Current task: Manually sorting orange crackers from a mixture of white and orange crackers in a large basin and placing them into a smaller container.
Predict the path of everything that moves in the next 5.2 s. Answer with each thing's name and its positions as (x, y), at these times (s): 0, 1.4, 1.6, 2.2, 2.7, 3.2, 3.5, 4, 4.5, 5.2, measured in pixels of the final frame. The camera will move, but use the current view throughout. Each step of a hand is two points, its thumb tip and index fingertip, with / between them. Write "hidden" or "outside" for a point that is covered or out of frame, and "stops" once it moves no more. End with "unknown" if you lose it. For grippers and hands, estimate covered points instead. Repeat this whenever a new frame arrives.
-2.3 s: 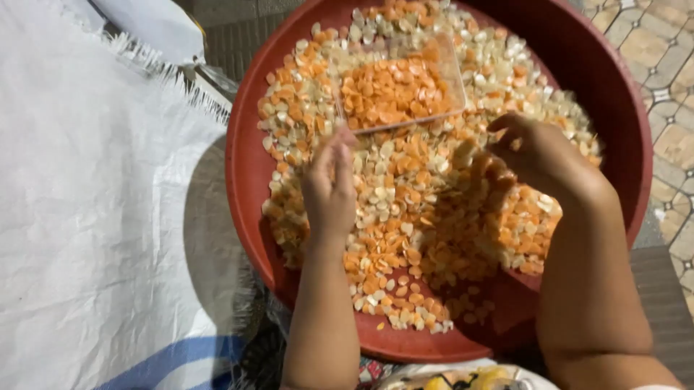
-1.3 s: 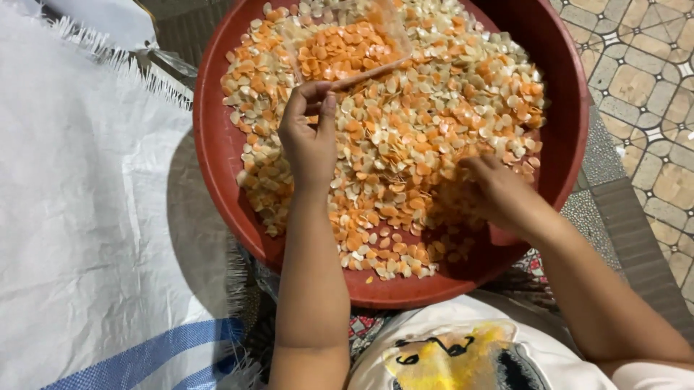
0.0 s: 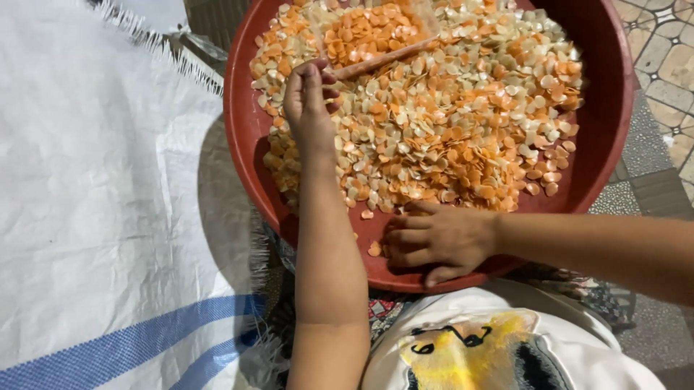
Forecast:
handful of orange and white crackers: hidden (397, 109) (395, 105) (387, 89) (377, 91) (377, 93) (375, 93) (379, 93) (375, 91) (376, 88)
left hand: (312, 70)/(327, 67) (389, 64)/(404, 64) (394, 68)/(400, 64) (371, 67)/(395, 45) (360, 70)/(383, 47) (360, 71)/(383, 48) (361, 73)/(384, 51) (357, 71)/(380, 48) (353, 72)/(377, 48) (353, 68)/(374, 43)
right hand: (425, 290)/(389, 265) (383, 101)/(386, 94) (384, 96)/(380, 94) (450, 35)/(441, 32) (398, 87)/(396, 84) (390, 106)/(391, 84) (377, 93)/(380, 85) (415, 53)/(419, 51) (386, 98)/(392, 88) (411, 72)/(409, 74)

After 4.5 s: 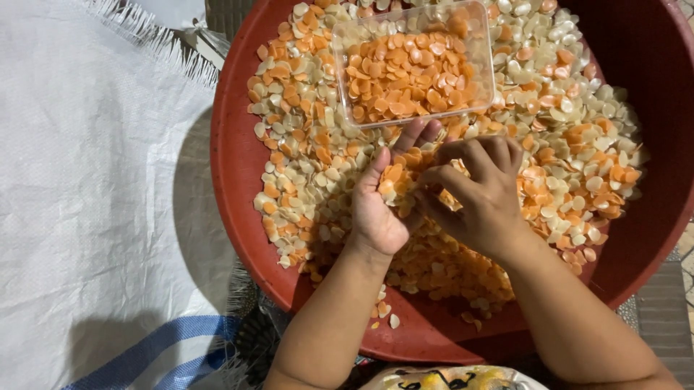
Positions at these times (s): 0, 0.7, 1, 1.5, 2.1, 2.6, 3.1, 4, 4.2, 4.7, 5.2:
left hand: (384, 149)/(421, 123) (385, 149)/(419, 123) (396, 150)/(435, 129) (402, 152)/(441, 132) (384, 148)/(422, 122) (385, 148)/(422, 122) (385, 149)/(424, 123) (378, 146)/(416, 121) (377, 147)/(414, 121) (399, 152)/(443, 133) (391, 148)/(432, 126)
right hand: (417, 185)/(427, 177) (456, 167)/(452, 173) (454, 150)/(457, 135) (448, 154)/(453, 153) (480, 139)/(483, 146) (434, 184)/(420, 170) (436, 175)/(440, 172) (421, 193)/(419, 181) (446, 163)/(453, 166) (406, 209)/(410, 192) (482, 146)/(485, 154)

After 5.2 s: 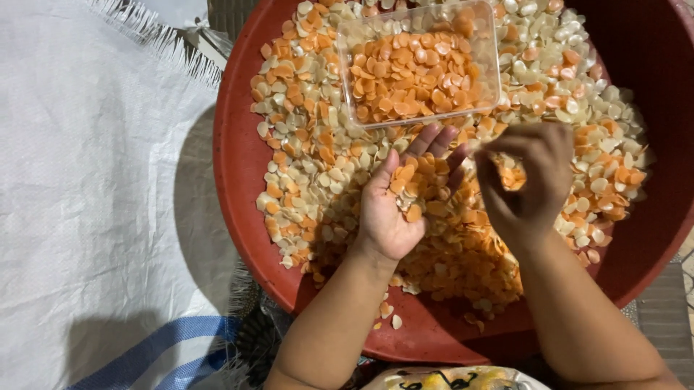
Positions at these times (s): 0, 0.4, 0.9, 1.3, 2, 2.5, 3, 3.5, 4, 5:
left hand: (395, 149)/(436, 127) (398, 152)/(441, 132) (398, 151)/(441, 131) (403, 154)/(445, 134) (385, 149)/(427, 125) (392, 150)/(435, 129) (395, 151)/(437, 131) (400, 154)/(439, 132) (410, 160)/(449, 137) (400, 154)/(447, 159)
right hand: (486, 148)/(489, 156) (412, 202)/(416, 192) (420, 197)/(421, 186) (425, 185)/(428, 178) (489, 151)/(486, 154) (409, 209)/(406, 194) (408, 209)/(410, 188) (432, 188)/(429, 180) (435, 179)/(428, 178) (423, 187)/(431, 180)

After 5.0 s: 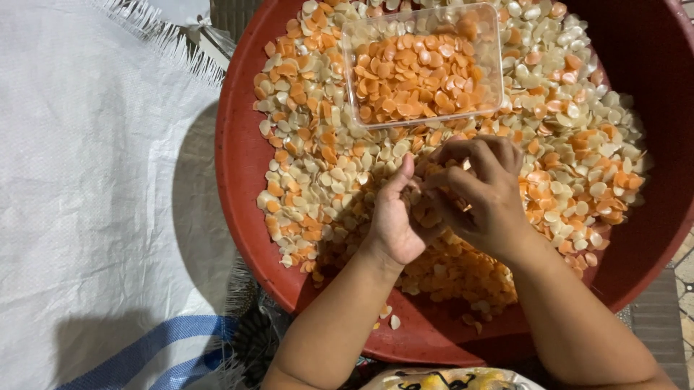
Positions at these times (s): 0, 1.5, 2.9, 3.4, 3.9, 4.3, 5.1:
handful of orange and white crackers: (425, 190) (419, 180) hidden hidden (403, 163) (420, 182) (420, 172)
left hand: (405, 154)/(452, 160) (399, 150)/(453, 134) unknown
right hand: (428, 188)/(436, 181) (421, 203)/(418, 186) (493, 167)/(483, 160) (508, 166)/(500, 150) (510, 167)/(506, 167) (489, 174)/(481, 157) (434, 191)/(430, 188)

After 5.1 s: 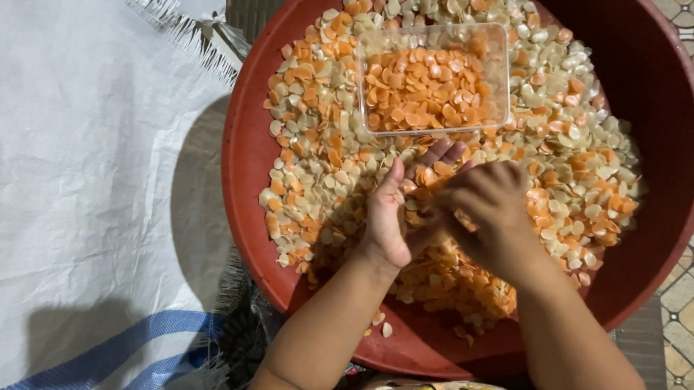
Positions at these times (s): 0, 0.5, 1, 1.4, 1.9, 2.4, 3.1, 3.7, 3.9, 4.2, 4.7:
handful of orange and white crackers: (425, 186) (430, 187) (421, 188) (421, 185) (419, 186) (411, 186) (403, 194) (390, 144) (400, 97) hidden hidden
left hand: (398, 155)/(448, 143) (399, 156)/(458, 149) (378, 151)/(439, 137) (373, 153)/(436, 137) (375, 151)/(433, 136) (382, 154)/(425, 136) (379, 155)/(430, 128) (370, 102)/(390, 75) (377, 50)/(389, 35) (368, 22)/(416, 10) (412, 72)/(405, 76)
right hand: (438, 206)/(435, 204) (422, 219)/(417, 198) (489, 165)/(490, 160) (418, 221)/(425, 210) (595, 143)/(608, 143) (425, 204)/(428, 183) (486, 170)/(472, 171) (554, 154)/(540, 145) (561, 157)/(547, 154) (583, 159)/(570, 158) (573, 157)/(563, 152)

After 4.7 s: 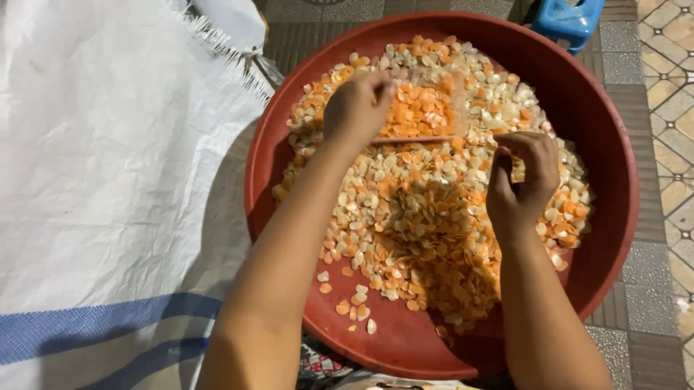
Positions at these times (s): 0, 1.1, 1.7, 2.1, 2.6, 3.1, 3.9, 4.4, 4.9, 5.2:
clear plastic container of orange crackers: (418, 107) (418, 107) (418, 107) (402, 115) (403, 119) (403, 117) (405, 116) (408, 110) (405, 115) (405, 115)
small handful of mixed crackers: hidden hidden hidden hidden hidden hidden hidden (387, 212) (412, 181) (396, 203)
left hand: (393, 93)/(390, 97) (394, 117)/(394, 114) (332, 138)/(328, 124) (323, 133)/(330, 130) (330, 143)/(336, 140) (330, 155)/(337, 152) (337, 154)/(345, 150) (365, 106)/(373, 103) (389, 156)/(418, 151) (398, 176)/(423, 179)
right hand: (506, 148)/(494, 142) (502, 150)/(490, 145) (450, 177)/(451, 163) (393, 216)/(387, 189) (424, 344)/(389, 310) (387, 258)/(376, 244) (385, 287)/(378, 253) (381, 229)/(383, 220) (413, 180)/(410, 169) (391, 202)/(398, 188)

